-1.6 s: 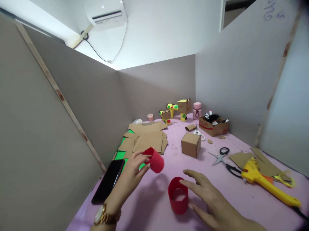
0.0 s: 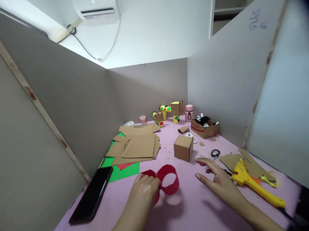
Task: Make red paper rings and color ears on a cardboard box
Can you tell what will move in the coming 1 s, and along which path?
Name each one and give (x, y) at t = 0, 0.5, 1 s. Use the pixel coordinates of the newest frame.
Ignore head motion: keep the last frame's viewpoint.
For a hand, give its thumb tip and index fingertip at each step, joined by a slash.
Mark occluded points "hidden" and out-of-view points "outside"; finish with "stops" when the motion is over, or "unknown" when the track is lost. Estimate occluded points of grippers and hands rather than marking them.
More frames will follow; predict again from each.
red paper ring: (168, 179) (165, 148) (179, 145)
red paper ring: (151, 182) (154, 150) (168, 142)
small closed cardboard box: (183, 148) (183, 147) (192, 127)
left hand: (156, 186)/(158, 190) (157, 151)/(158, 154) (176, 149)/(174, 145)
right hand: (197, 172)/(195, 162) (182, 147)/(195, 133) (191, 125)/(211, 117)

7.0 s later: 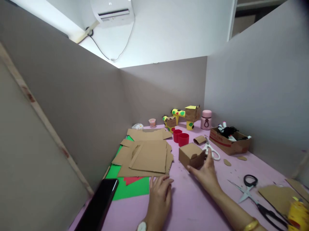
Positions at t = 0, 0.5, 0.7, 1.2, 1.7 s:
left hand: (169, 187)/(176, 183) (159, 185)/(164, 185) (139, 181)/(139, 184) (166, 176)/(163, 163) (195, 161)/(176, 142)
right hand: (188, 164)/(211, 148) (196, 170)/(221, 153) (203, 183)/(217, 162) (205, 175)/(209, 161) (205, 174)/(208, 161)

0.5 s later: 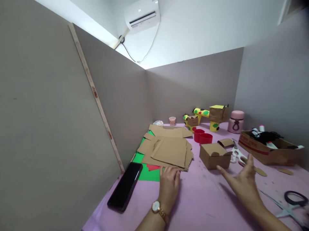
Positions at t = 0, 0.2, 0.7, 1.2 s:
left hand: (178, 173)/(182, 175) (160, 166)/(159, 169) (184, 167)/(182, 156) (217, 159)/(196, 138)
right hand: (217, 167)/(250, 156) (224, 181)/(244, 163) (227, 174)/(233, 162) (227, 173)/(232, 162)

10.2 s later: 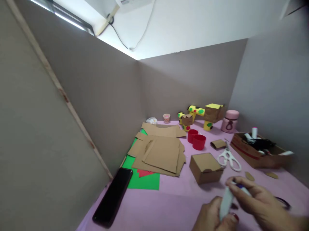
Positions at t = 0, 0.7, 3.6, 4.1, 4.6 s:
white marker pen: (226, 203) (198, 191) outside outside outside
white marker cap: (244, 191) (232, 207) hidden hidden hidden
left hand: (233, 217)/(228, 206) (203, 188)/(197, 186) unknown
right hand: (226, 188)/(227, 186) (228, 194)/(230, 197) outside outside outside

